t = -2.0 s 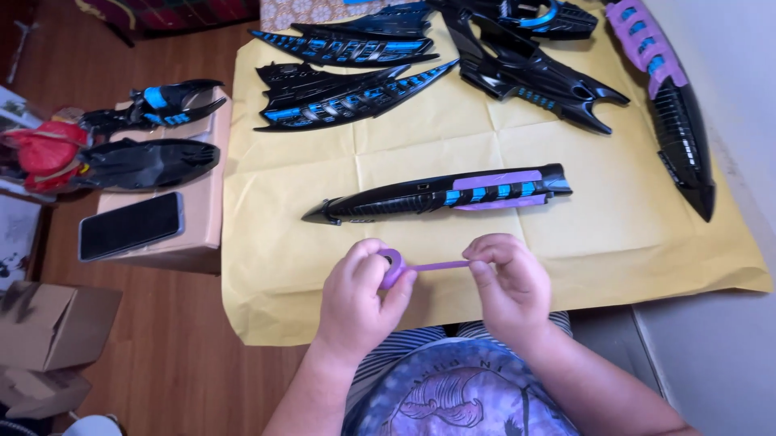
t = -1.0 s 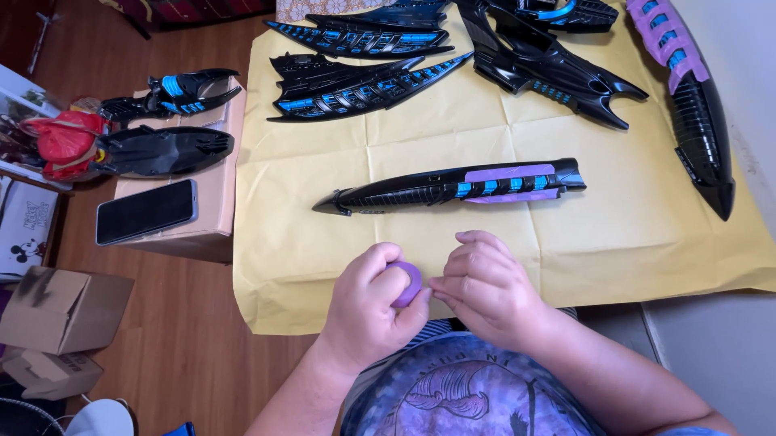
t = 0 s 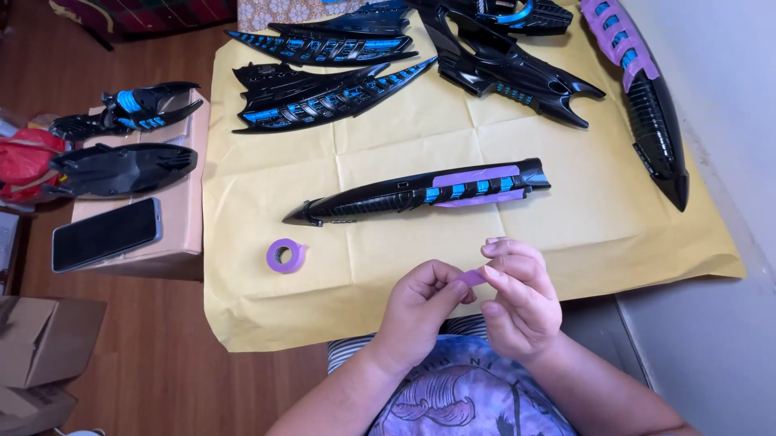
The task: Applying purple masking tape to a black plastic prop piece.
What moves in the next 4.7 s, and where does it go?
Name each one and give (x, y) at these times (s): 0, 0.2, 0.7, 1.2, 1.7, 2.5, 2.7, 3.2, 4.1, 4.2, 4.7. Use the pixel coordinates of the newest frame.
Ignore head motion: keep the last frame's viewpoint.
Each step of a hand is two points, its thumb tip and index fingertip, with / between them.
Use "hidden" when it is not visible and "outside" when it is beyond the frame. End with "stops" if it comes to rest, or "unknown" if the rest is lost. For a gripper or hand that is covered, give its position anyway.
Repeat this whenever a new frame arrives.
long strip of purple tape: (473, 277) (465, 281) (443, 239) (427, 176) (425, 179) (427, 181) (427, 181) (426, 181) (427, 180) (427, 180) (421, 183)
left hand: (465, 285)/(464, 291) (449, 282)/(440, 298) (419, 242)/(415, 254) (405, 174)/(396, 188) (406, 180)/(396, 192) (409, 182)/(398, 193) (408, 181)/(397, 193) (410, 181)/(397, 192) (430, 227)/(407, 171) (428, 226)/(408, 171) (418, 222)/(409, 172)
right hand: (490, 305)/(484, 270) (564, 251)/(563, 209) (466, 237)/(471, 234) (451, 169)/(452, 168) (450, 174)/(450, 176) (450, 174)/(451, 179) (450, 173)/(451, 178) (449, 175)/(450, 177) (429, 223)/(413, 179) (435, 220)/(420, 181) (429, 179)/(431, 180)

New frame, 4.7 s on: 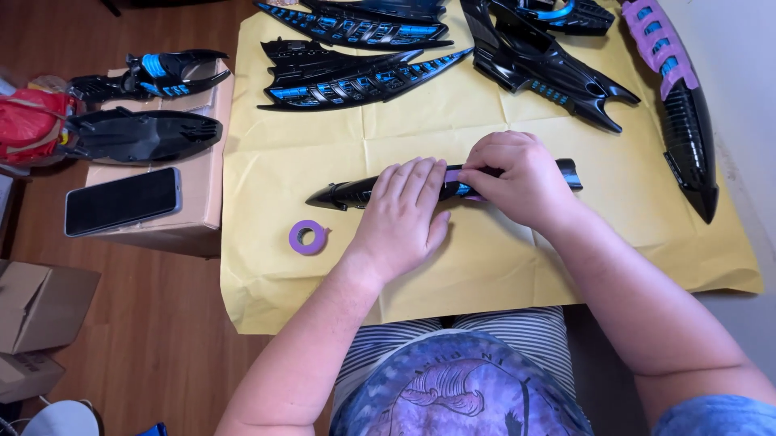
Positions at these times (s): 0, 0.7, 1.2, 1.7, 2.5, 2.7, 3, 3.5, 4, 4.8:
purple masking tape roll: (308, 237) (308, 237) (308, 237) (395, 274) (406, 263) (403, 273) (402, 290) (344, 257) (298, 230) (289, 228)
long pointed black prop piece with blue details: (446, 185) (446, 185) (446, 185) (446, 185) (446, 185) (446, 185) (446, 185) (446, 185) (446, 185) (464, 175)
short piece of purple tape: hidden hidden hidden hidden hidden hidden hidden hidden (592, 251) (638, 186)
left hand: (449, 215)/(444, 164) (424, 211)/(427, 159) (317, 251)/(310, 241) (400, 288)/(391, 286) (422, 272)/(401, 275) (416, 281)/(396, 280) (419, 287)/(418, 280) (377, 260)/(379, 275) (299, 229)/(299, 207) (489, 194)/(487, 151)
right hand: (462, 172)/(464, 174) (443, 165)/(457, 165) (489, 249)/(485, 249) (416, 267)/(420, 267) (438, 274)/(437, 244) (435, 266)/(431, 266) (427, 287)/(424, 282) (447, 361)/(453, 358) (598, 255)/(602, 242) (637, 198)/(652, 173)

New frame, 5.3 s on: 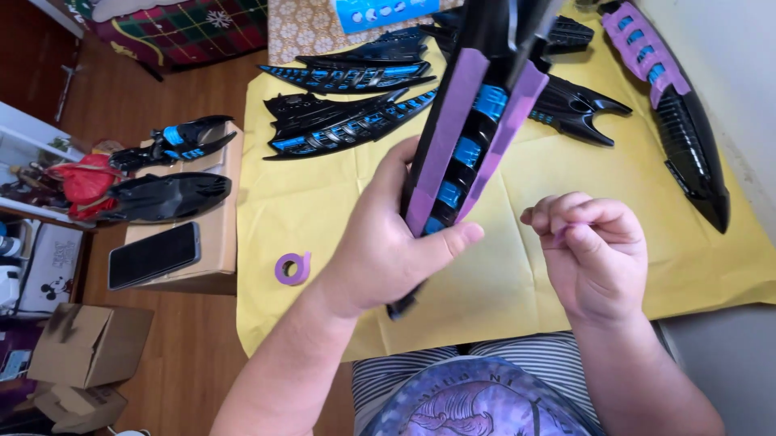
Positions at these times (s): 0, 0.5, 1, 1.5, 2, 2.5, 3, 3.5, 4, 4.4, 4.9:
long pointed black prop piece with blue details: (451, 170) (442, 253) (432, 256) (404, 272) (402, 272) (399, 272) (400, 272) (403, 271) (433, 251) (422, 261) (421, 270)
short piece of purple tape: (570, 230) (509, 200) (488, 194) (498, 206) (489, 217) (486, 217) (488, 223) (488, 215) (482, 196) (468, 197) (460, 194)
left hand: (477, 229)/(446, 153) (454, 272)/(431, 245) (440, 258)/(420, 246) (467, 255)/(459, 214) (462, 241)/(459, 209) (454, 240)/(465, 213) (458, 239)/(478, 216) (472, 256)/(459, 201) (464, 245)/(449, 185) (459, 250)/(436, 191) (457, 250)/(430, 194)
right hand: (570, 232)/(574, 222) (509, 192)/(510, 188) (485, 194)/(480, 173) (495, 206)/(491, 181) (491, 215)/(489, 188) (486, 215)/(489, 193) (489, 214)/(492, 197) (483, 196)/(494, 189) (483, 188)/(488, 162) (469, 203)/(474, 162) (466, 196)/(465, 158)

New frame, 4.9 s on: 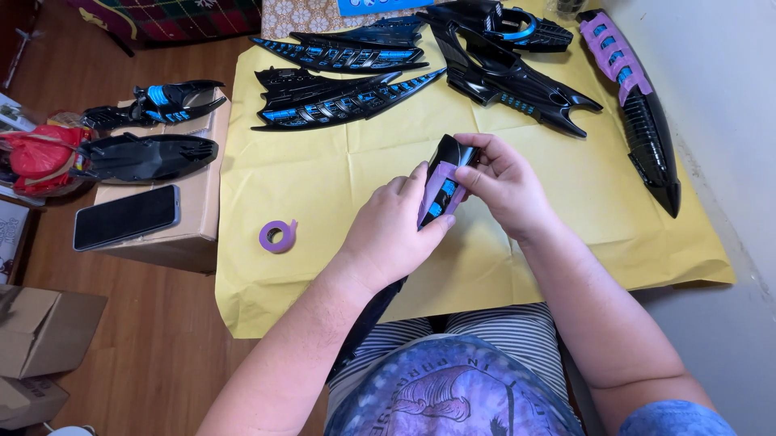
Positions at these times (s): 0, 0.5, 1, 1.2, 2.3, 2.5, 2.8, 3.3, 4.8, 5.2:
purple masking tape roll: (276, 236) (276, 236) (276, 236) (276, 236) (362, 232) (366, 244) (378, 250) (371, 245) (297, 206) (297, 206)
long pointed black prop piece with blue details: (410, 242) (398, 235) (405, 212) (418, 208) (451, 176) (451, 176) (451, 176) (451, 176) (415, 184) (415, 224)
left hand: (448, 218)/(424, 167) (431, 175)/(394, 141) (409, 145)/(354, 127) (390, 149)/(326, 133) (364, 251)/(363, 246) (377, 257)/(368, 259) (382, 260)/(382, 265) (383, 259)/(365, 267) (428, 179)/(369, 126) (430, 201)/(416, 140)
right hand: (456, 171)/(457, 137) (468, 122)/(465, 110) (413, 269)/(417, 211) (431, 262)/(429, 198) (387, 243)/(388, 238) (393, 257)/(397, 250) (403, 265)/(408, 261) (395, 263)/(394, 257) (441, 280)/(488, 201) (504, 176)/(509, 170)

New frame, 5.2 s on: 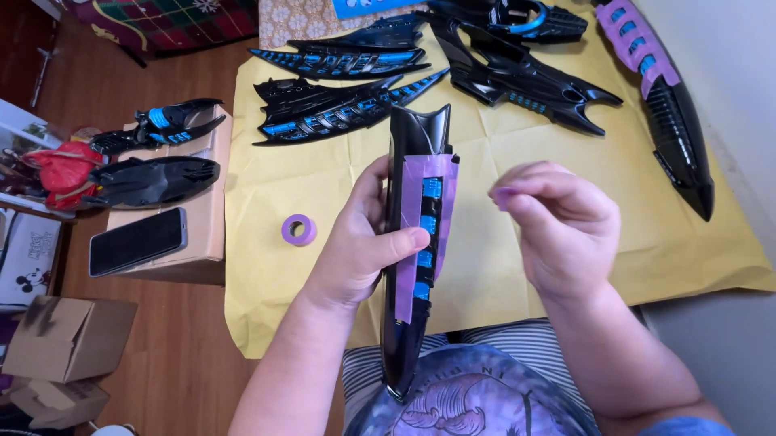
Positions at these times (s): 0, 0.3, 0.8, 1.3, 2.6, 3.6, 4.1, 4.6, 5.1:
long pointed black prop piece with blue details: (415, 248) (416, 263) (418, 271) (415, 270) (415, 272) (423, 280) (419, 278) (418, 279) (414, 282)
short piece of purple tape: (503, 196) (466, 188) (456, 185) (450, 184) (450, 187) hidden hidden hidden hidden
left hand: (425, 234)/(410, 162) (434, 244)/(424, 179) (434, 242)/(432, 185) (431, 240)/(431, 186) (432, 243)/(436, 189) (453, 265)/(446, 198) (442, 247)/(440, 194) (446, 244)/(441, 197) (449, 249)/(440, 199)
right hand: (506, 199)/(512, 193) (471, 192)/(472, 183) (467, 190)/(465, 186) (461, 189)/(459, 186) (461, 191)/(461, 190) (457, 192)/(493, 164) (467, 194)/(473, 148) (468, 197)/(475, 149) (470, 192)/(472, 154)

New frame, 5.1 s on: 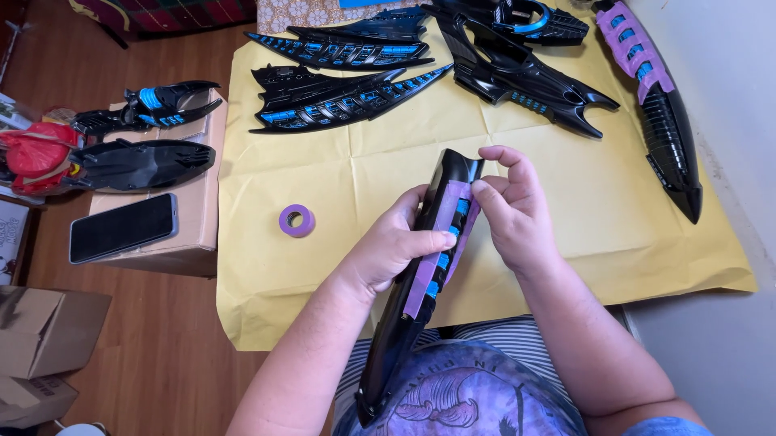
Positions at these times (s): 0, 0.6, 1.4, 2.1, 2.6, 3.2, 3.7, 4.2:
long pointed black prop piece with blue details: (421, 276) (422, 277) (425, 277) (410, 244) (430, 198) (409, 196) stops
left hand: (459, 243)/(448, 194) (460, 247)/(446, 193) (461, 248)/(449, 199) (438, 200)/(434, 168) (486, 176)/(495, 163) (421, 67)/(437, 65) (323, 149)/(334, 151) (310, 178)/(314, 181)
right hand: (478, 188)/(482, 151) (474, 204)/(480, 155) (474, 201)/(476, 152) (575, 151)/(561, 122) (584, 170)/(569, 160) (563, 179)/(555, 170) stops

